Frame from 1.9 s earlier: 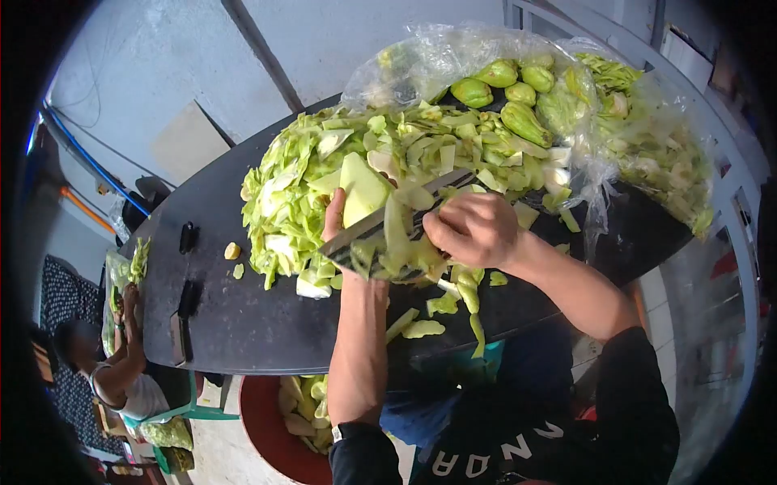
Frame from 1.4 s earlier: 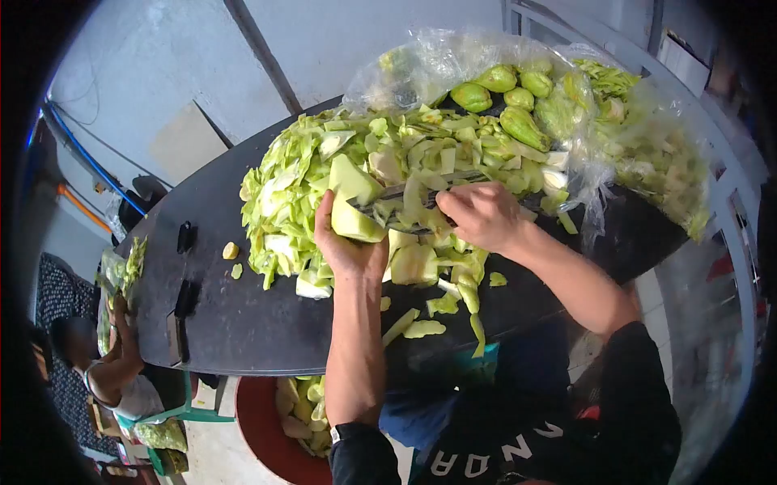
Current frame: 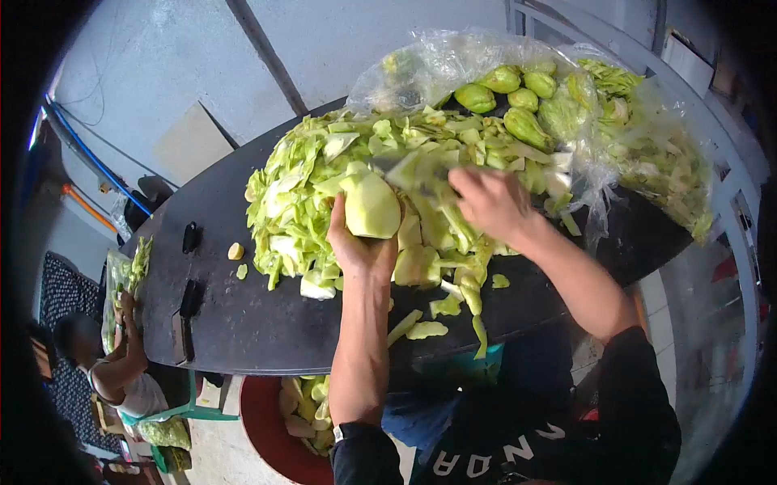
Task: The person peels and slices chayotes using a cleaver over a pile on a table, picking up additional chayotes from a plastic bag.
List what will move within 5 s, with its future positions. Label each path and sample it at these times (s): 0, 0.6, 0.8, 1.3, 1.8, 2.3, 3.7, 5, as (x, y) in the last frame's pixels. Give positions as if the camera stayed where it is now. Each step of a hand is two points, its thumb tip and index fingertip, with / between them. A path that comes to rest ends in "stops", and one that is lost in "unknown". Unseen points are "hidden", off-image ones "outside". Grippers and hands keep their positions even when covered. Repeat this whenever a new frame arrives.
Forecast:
cleaver with wooden handle: (422, 170) (401, 221) (410, 191) (419, 181) (420, 158) (399, 230) (422, 170) (405, 219)
peeled chayote, cut to a half: (371, 204) (369, 201) (375, 208) (385, 207) (386, 203) (366, 200) (389, 211) (359, 208)
left hand: (338, 196)/(357, 177) (343, 196)/(371, 177) (342, 192)/(365, 174) (352, 189)/(384, 174) (353, 192)/(380, 173) (338, 197)/(363, 178) (356, 194)/(390, 176) (326, 196)/(359, 177)
right hand: (460, 192)/(458, 180) (444, 219)/(438, 215) (452, 202)/(451, 195) (469, 186)/(464, 180) (468, 187)/(458, 169) (442, 229)/(435, 221) (466, 188)/(456, 175) (446, 216)/(439, 206)

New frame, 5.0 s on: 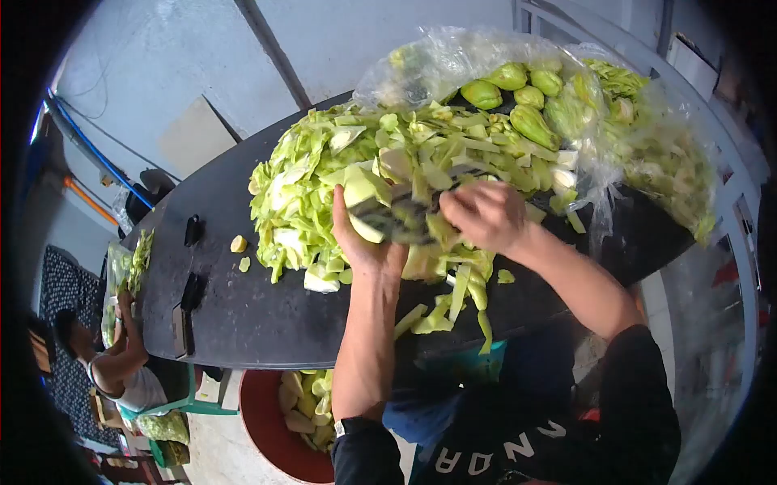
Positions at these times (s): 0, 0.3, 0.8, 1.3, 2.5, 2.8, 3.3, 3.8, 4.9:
cleaver with wooden handle: (413, 212) (412, 227) (425, 188) (425, 163) (417, 196) (417, 161) (444, 146) (437, 155) (457, 171)
peeled chayote, cut to a half: (367, 200) (372, 198) (376, 208) (373, 201) (375, 205) (381, 207) (382, 195) (414, 197) (408, 156)
left hand: (334, 187)/(368, 169) (339, 189)/(375, 173) (339, 185)/(374, 160) (333, 185)/(369, 166) (337, 191)/(370, 160) (344, 192)/(384, 167) (363, 185)/(390, 173) (437, 233)/(411, 173) (375, 131)/(397, 128)
right hand: (454, 210)/(448, 199) (453, 219)/(453, 217) (466, 194)/(465, 193) (472, 180)/(469, 166) (461, 201)/(460, 201) (461, 180)/(453, 169) (477, 166)/(481, 155) (467, 171)/(471, 156) (477, 193)/(480, 191)

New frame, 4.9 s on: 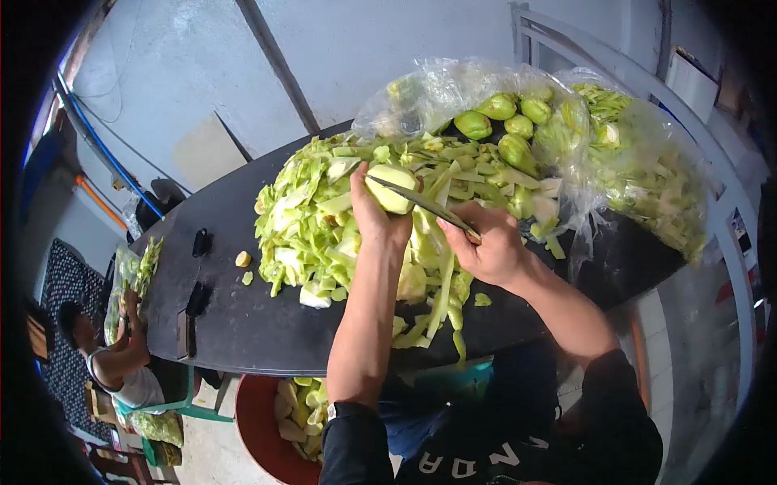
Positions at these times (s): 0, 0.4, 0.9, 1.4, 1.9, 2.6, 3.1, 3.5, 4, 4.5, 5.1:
cleaver with wooden handle: (425, 204) (426, 198) (416, 206) (416, 206) (454, 164) (447, 171) (433, 180) (434, 185) (431, 205) (419, 213) (467, 159)
peeled chayote, cut to a half: (391, 188) (387, 197) (384, 212) (394, 214) (413, 199) (418, 206) (424, 196) (426, 190) (419, 200) (404, 212) (371, 198)
left hand: (362, 165)/(382, 163) (353, 169)/(371, 165) (352, 187)/(356, 186) (357, 188)/(359, 188) (395, 198)/(401, 179) (417, 209)/(404, 181) (415, 199)/(406, 179) (409, 190)/(409, 175) (374, 177)/(423, 169) (373, 184)/(423, 178) (339, 186)/(367, 174)
right hand: (442, 223)/(446, 221) (440, 217)/(448, 219) (421, 229)/(429, 231) (424, 231)/(429, 225) (445, 226)/(452, 211) (440, 236)/(446, 214) (430, 228)/(439, 205) (428, 223)/(437, 207) (432, 230)/(438, 217) (419, 232)/(430, 227) (456, 160)/(474, 167)

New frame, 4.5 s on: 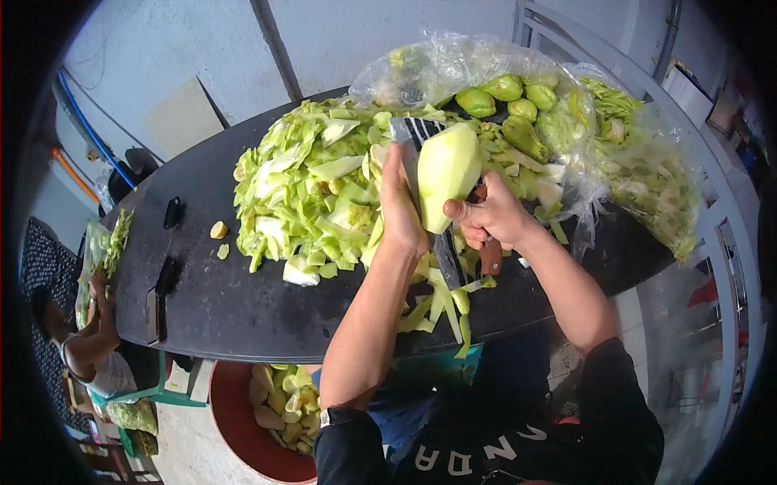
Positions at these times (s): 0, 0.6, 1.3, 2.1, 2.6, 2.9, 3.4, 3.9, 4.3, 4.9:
cleaver with wooden handle: (439, 182) (484, 132) (460, 160) (513, 124) (443, 187) (445, 187) (450, 175) (450, 162) (463, 159) (376, 234)
peeled chayote, cut to a half: (419, 179) (379, 163) (369, 164) (376, 158) (366, 162) (359, 164) (400, 172) (414, 175) (413, 171) (322, 184)
peeled chayote half: hidden (453, 154) hidden hidden hidden hidden hidden hidden hidden (506, 208)
left hand: (389, 145)/(441, 145) (345, 146)/(375, 136) (307, 167)/(349, 143) (347, 163)/(370, 137) (327, 159)/(357, 129) (316, 152)/(347, 129) (361, 150)/(397, 135) (380, 151)/(419, 138) (380, 149)/(417, 141) (272, 198)/(285, 157)
right hand: (442, 202)/(448, 199) (472, 132)/(490, 141) (470, 172)/(496, 190) (520, 127)/(529, 147) (451, 184)/(467, 200) (456, 186)/(473, 199) (456, 181)/(472, 199) (459, 172)/(476, 187) (475, 162)/(497, 179) (416, 255)/(426, 248)

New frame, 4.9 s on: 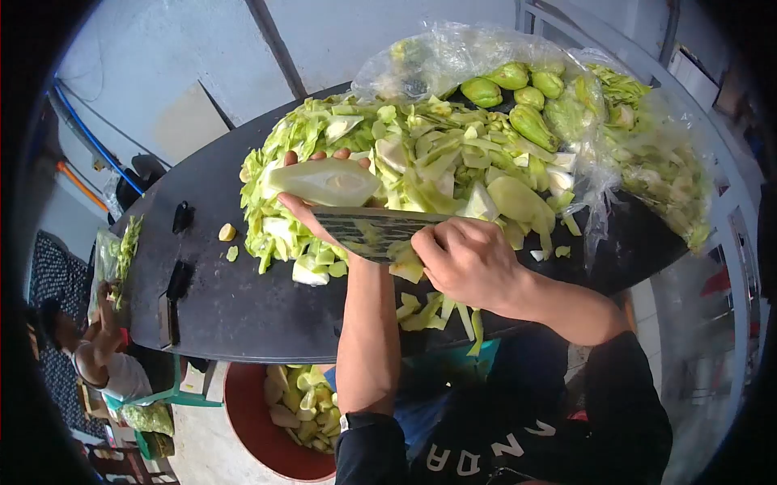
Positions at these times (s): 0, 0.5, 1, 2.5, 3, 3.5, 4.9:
cleaver with wooden handle: (382, 233) (376, 212) (373, 198) (542, 98) (507, 136) (514, 151) (564, 123)
peeled chayote, cut to a half: (325, 183) (345, 176) (363, 172) (203, 360) (281, 382) hidden hidden
bunch of chayote peel strips: (449, 306) (449, 306) (449, 306) (449, 306) (449, 306) (460, 263) (431, 154)
left hand: (275, 201)/(286, 158) (297, 193)/(315, 151) (303, 192)/(331, 143) (180, 367)/(181, 344) (269, 385)/(264, 383) (479, 328)/(503, 303) (504, 187)/(522, 157)
right hand: (424, 253)/(434, 245) (425, 236)/(428, 227) (423, 229)/(423, 212) (545, 110)/(553, 128) (521, 153)/(541, 166) (536, 175)/(557, 185) (569, 133)/(580, 153)

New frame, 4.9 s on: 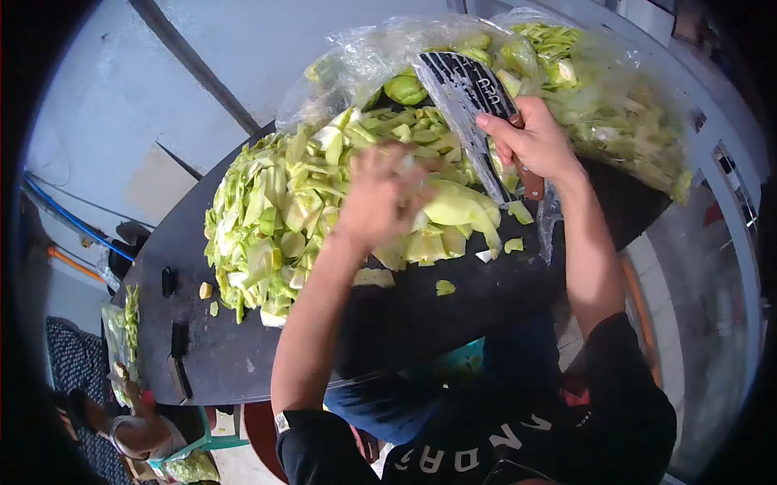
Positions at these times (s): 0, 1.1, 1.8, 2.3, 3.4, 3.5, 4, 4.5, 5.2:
cleaver with wooden handle: (471, 109) (488, 100) (381, 191) (354, 201) (364, 186) (360, 189) (360, 181) (300, 273) (291, 269)
peeled chayote half: (455, 204) (443, 192) (323, 193) (287, 203) (349, 207) (348, 210) (317, 214) (259, 235) (265, 233)
bunch of chayote peel strips: (346, 182) (267, 234) stops
left hand: (423, 198)/(434, 161) (455, 218)/(427, 171) (277, 191)/(315, 165) (232, 216)/(268, 178) (295, 201)/(338, 172) (292, 203)/(337, 173) (263, 208)/(308, 177) (212, 264)/(223, 216) (222, 258)/(240, 217)
right hand: (479, 119)/(500, 138) (492, 113)/(506, 131) (396, 196)/(417, 204) (370, 206)/(399, 222) (374, 197)/(406, 219) (376, 199)/(408, 219) (374, 182)/(397, 187) (350, 291)/(346, 284) (337, 285)/(334, 276)

